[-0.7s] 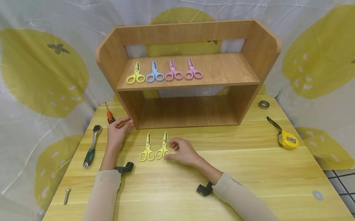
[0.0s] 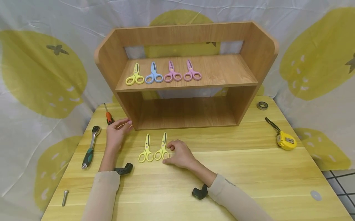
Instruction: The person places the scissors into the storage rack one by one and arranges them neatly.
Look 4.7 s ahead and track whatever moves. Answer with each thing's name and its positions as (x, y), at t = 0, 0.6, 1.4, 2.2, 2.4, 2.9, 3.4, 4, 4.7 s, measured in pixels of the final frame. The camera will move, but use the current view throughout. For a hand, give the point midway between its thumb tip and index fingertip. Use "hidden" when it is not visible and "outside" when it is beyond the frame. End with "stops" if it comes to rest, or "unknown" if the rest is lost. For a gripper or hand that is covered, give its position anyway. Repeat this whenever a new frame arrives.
yellow scissors: (163, 149) (168, 146) (176, 139) (200, 104) (208, 88) (215, 67) (212, 69) stops
right hand: (161, 156) (167, 151) (177, 144) (202, 112) (211, 96) (217, 73) (212, 70) (210, 76) (215, 78)

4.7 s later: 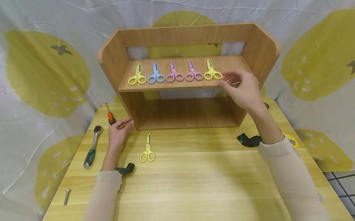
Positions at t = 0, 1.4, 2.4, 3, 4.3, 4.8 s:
yellow scissors: (148, 150) (148, 150) (148, 150) (148, 150) (166, 137) (187, 110)
right hand: (217, 79) (159, 144) (145, 155) (146, 157) (167, 143) (190, 118)

